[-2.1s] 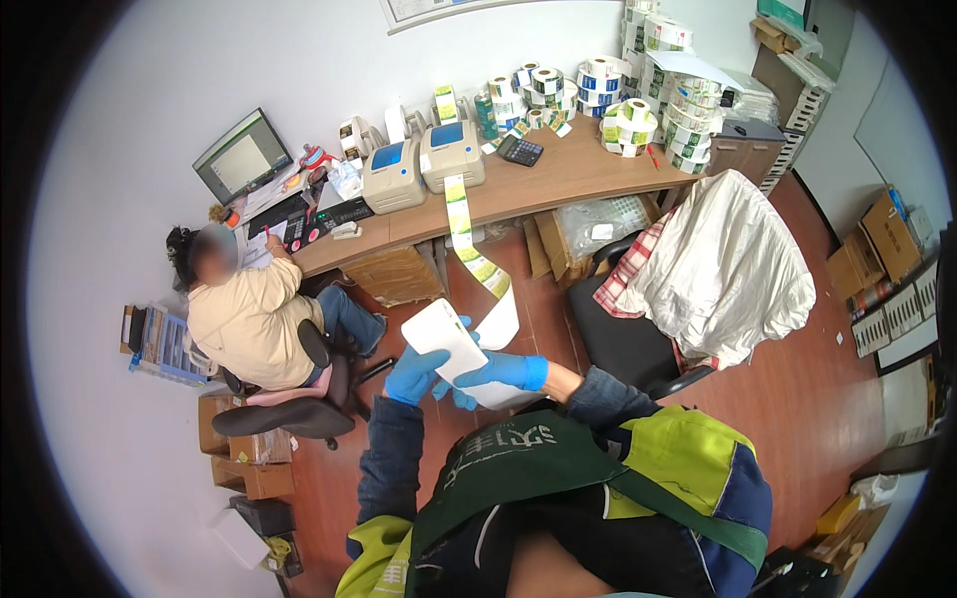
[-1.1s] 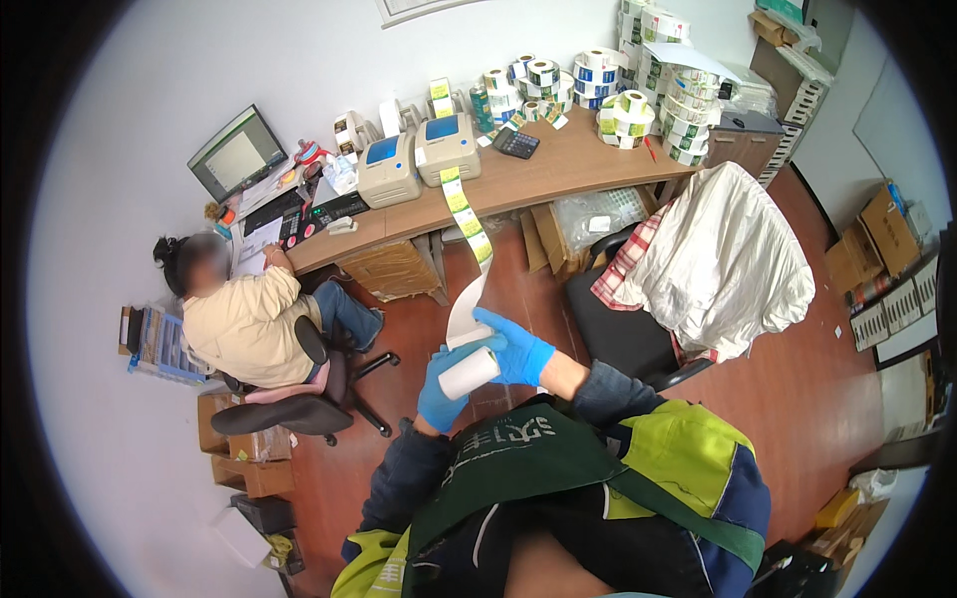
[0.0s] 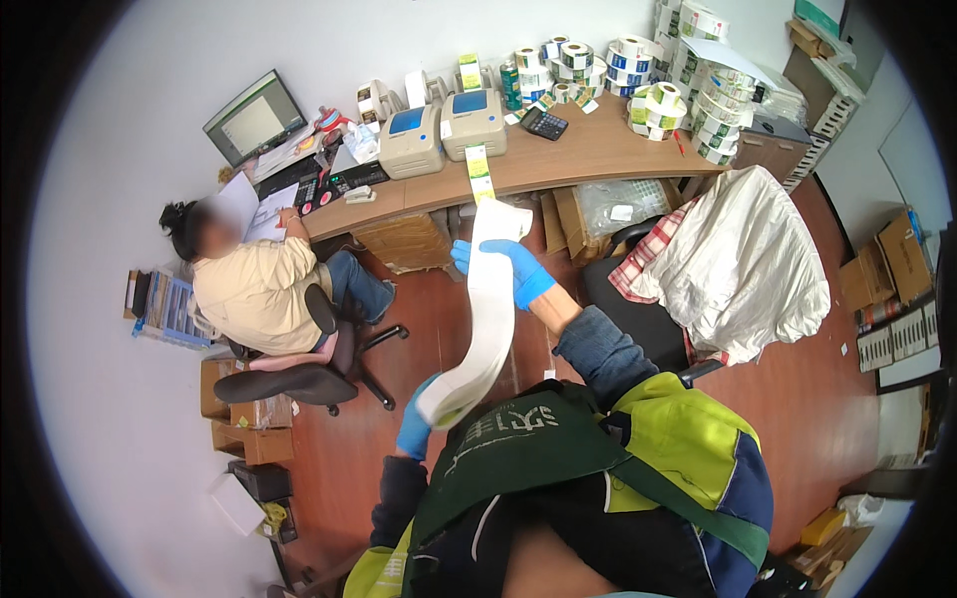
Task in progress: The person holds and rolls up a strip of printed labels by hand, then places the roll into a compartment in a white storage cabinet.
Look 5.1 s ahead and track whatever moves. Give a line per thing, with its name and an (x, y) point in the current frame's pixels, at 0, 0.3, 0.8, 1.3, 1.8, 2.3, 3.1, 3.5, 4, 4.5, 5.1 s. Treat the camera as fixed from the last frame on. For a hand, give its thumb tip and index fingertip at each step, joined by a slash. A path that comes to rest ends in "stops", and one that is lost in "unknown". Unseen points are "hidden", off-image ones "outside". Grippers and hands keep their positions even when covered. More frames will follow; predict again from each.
strip of printed labels with white backing: (492, 299) (476, 259) (472, 323) (472, 320) (471, 311) (478, 310) (488, 313) (488, 300) (488, 242) (451, 279) (441, 274)
left hand: (439, 401)/(438, 380) (423, 347)/(428, 332) (428, 271)/(446, 266) (408, 284)/(459, 277) (481, 325)/(502, 301) (495, 334)/(496, 313) (500, 403)/(518, 392) (450, 412)/(460, 393) (435, 395)/(421, 375) (425, 321)/(388, 279) (426, 291)/(402, 226)
right hand: (484, 246)/(462, 242) (471, 281)/(457, 289) (478, 362)/(463, 375) (486, 362)/(468, 370) (487, 353)/(459, 355) (505, 306)/(469, 350) (474, 266)/(458, 269) (489, 246)/(470, 247) (478, 261)/(464, 268) (451, 331)/(432, 317) (450, 313)/(432, 281)

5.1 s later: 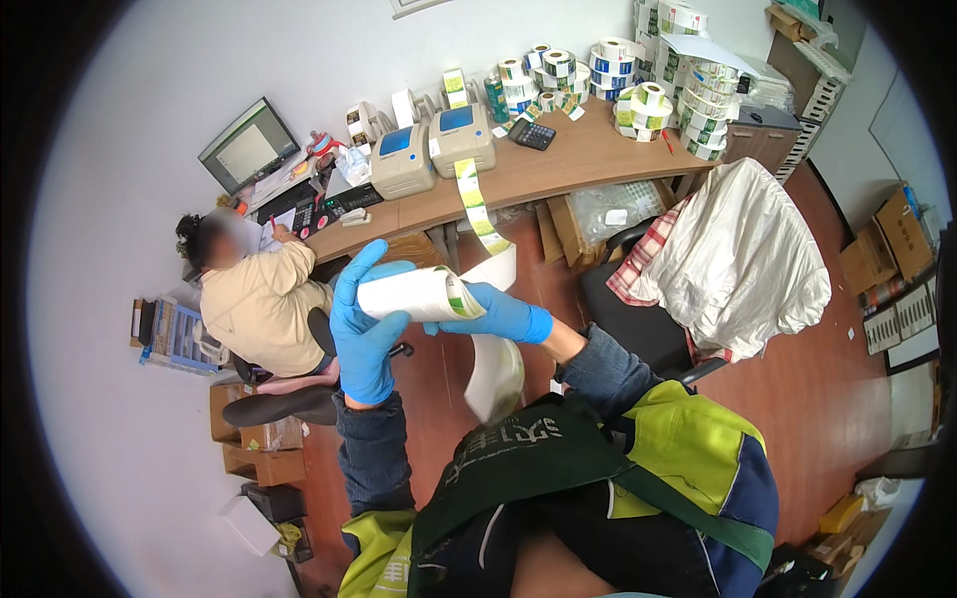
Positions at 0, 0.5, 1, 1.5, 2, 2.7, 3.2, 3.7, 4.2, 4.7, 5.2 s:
strip of printed labels with white backing: (426, 295) (438, 356) (444, 349) (445, 338) (452, 344) (493, 359) (502, 336) (481, 301) (462, 305) (467, 351) (451, 369)
left hand: (409, 313)/(383, 251) (454, 390)/(474, 334) (464, 386)/(479, 329) (463, 351)/(464, 329) (479, 362)/(488, 339) (512, 386)/(514, 353) (497, 429)/(513, 419) (423, 416)/(418, 401) (441, 359)/(423, 334) (453, 341)/(444, 311) (450, 375)/(463, 330)
right hand: (439, 332)/(421, 301) (456, 387)/(438, 383) (463, 399)/(440, 388) (460, 376)/(444, 349) (466, 373)/(451, 336) (504, 321)/(479, 335) (494, 285)/(481, 279) (496, 234)/(475, 239) (459, 321)/(446, 326) (463, 370)/(453, 378) (460, 398)/(447, 398)

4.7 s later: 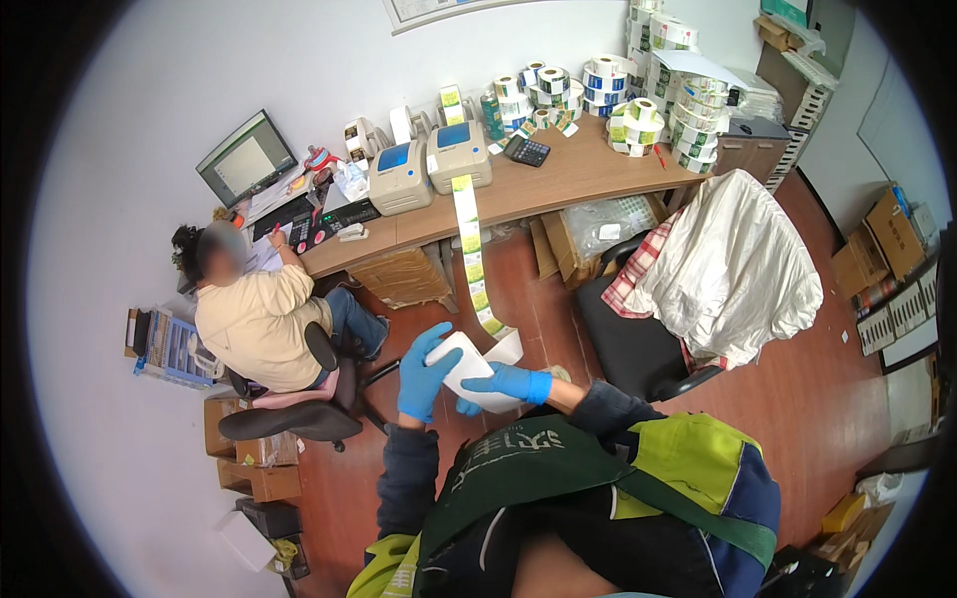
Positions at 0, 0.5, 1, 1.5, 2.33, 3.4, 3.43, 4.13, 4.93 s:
strip of printed labels with white backing: (470, 363) (455, 381) (461, 365) (456, 362) (499, 346) (479, 327) (478, 333) (468, 362) (498, 365)
left hand: (456, 354)/(446, 325) (454, 387)/(465, 343) (477, 378)/(479, 356) (475, 372)/(479, 353) (487, 440)/(500, 429) (463, 356)/(451, 323) (464, 353)/(454, 321) (486, 385)/(501, 348) (534, 409)/(543, 384)
right hand: (466, 382)/(456, 391) (465, 409)/(451, 410) (460, 393)/(453, 383) (483, 349)/(461, 382) (493, 290)/(479, 293) (479, 347)/(463, 357) (478, 353)/(462, 361) (483, 390)/(463, 391) (503, 337)/(484, 342)

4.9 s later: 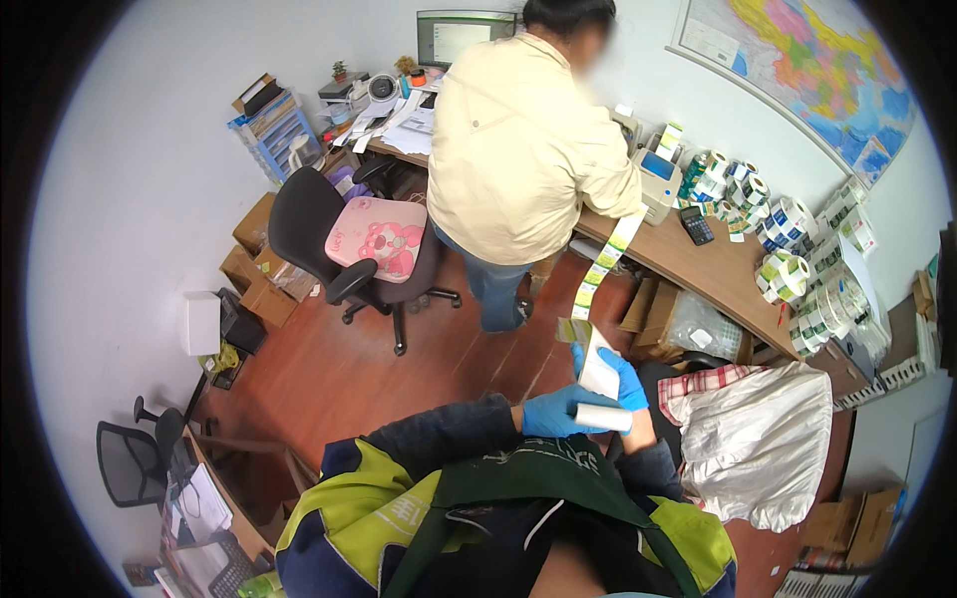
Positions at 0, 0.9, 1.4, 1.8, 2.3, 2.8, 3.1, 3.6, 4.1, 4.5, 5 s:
strip of printed labels with white backing: (597, 374) (617, 350) (593, 378) (593, 366) (611, 341) (598, 401) (598, 397) (622, 386) (632, 385) (623, 387) (604, 372)
left hand: (605, 430)/(626, 417) (536, 391)/(538, 354) (614, 343)/(620, 311) (608, 337)/(603, 317) (603, 384)/(622, 366) (601, 429)/(614, 412) (598, 446)/(612, 443) (604, 452)/(624, 440) (576, 381)/(579, 355) (628, 374)/(642, 337) (611, 343)/(617, 325)
right hand: (612, 355)/(591, 346) (660, 292)/(642, 286) (610, 352)/(591, 357) (591, 377)/(578, 396) (591, 380)/(586, 367) (603, 379)/(574, 372) (612, 365)/(591, 355) (650, 340)/(627, 330) (659, 346)/(638, 348) (619, 386)/(603, 380) (603, 390)/(580, 382)

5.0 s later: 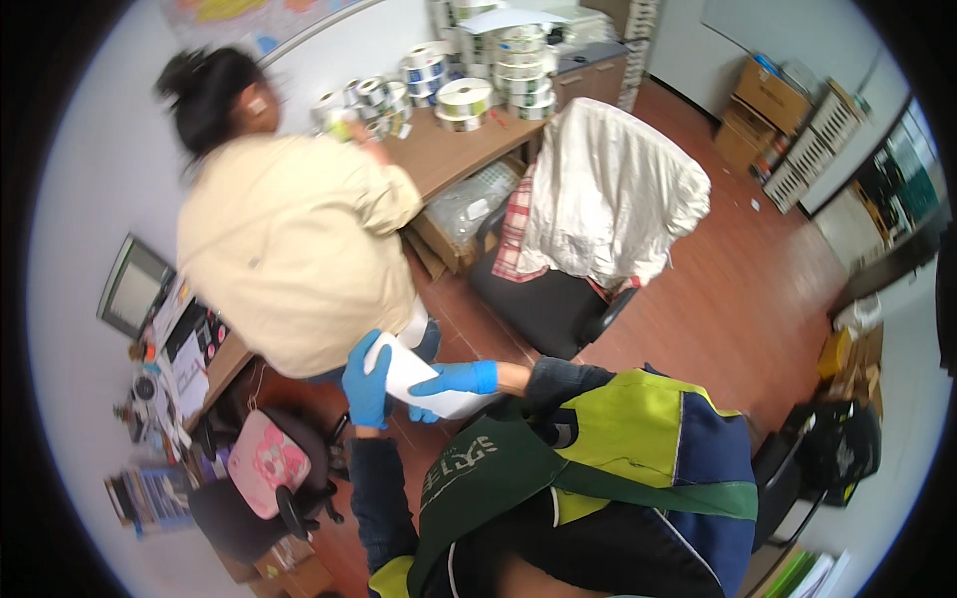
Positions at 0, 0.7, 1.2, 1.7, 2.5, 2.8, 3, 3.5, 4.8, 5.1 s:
strip of printed labels with white backing: (407, 372) (385, 374) (407, 350) (402, 383) (407, 361) (409, 330) (398, 319) (404, 381) (401, 372) (424, 361)
left hand: (385, 352)/(374, 336) (378, 359)/(389, 336) (401, 338)/(416, 325) (454, 398)/(460, 382) (429, 460)/(425, 437) (411, 459)/(404, 445) (394, 413)/(383, 397) (375, 359)/(377, 346) (411, 403)/(416, 391) (454, 407)/(467, 389)
right hand: (415, 389)/(406, 401) (401, 401)/(390, 412) (427, 354)/(422, 341) (403, 367)/(385, 360) (380, 293)/(362, 307) (394, 289)/(373, 312) (401, 321)/(386, 343) (419, 403)/(404, 415) (420, 352)/(398, 387) (411, 341)/(399, 352)

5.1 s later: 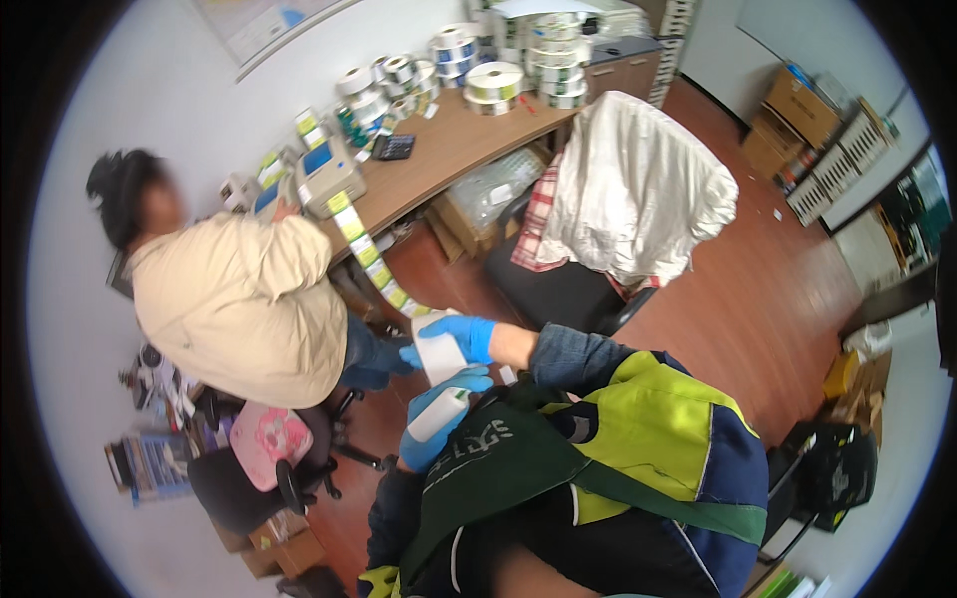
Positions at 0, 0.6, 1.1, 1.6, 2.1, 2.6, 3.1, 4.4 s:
strip of printed labels with white backing: (438, 350) (417, 333) (411, 301) (414, 382) (400, 398) (406, 383) (407, 391) (400, 380)
left hand: (466, 401)/(480, 382) (405, 440)/(402, 415) (395, 403)/(385, 384) (402, 368)/(379, 344) (364, 392)/(386, 355) (422, 395)/(428, 367) (425, 404)/(421, 378) (419, 391)/(419, 374)
right hand: (426, 327)/(413, 337) (408, 279)/(390, 286) (415, 316)/(404, 333) (421, 405)/(415, 411) (426, 419)/(413, 420) (430, 409)/(411, 402) (429, 416)/(407, 397) (431, 365)/(417, 387)

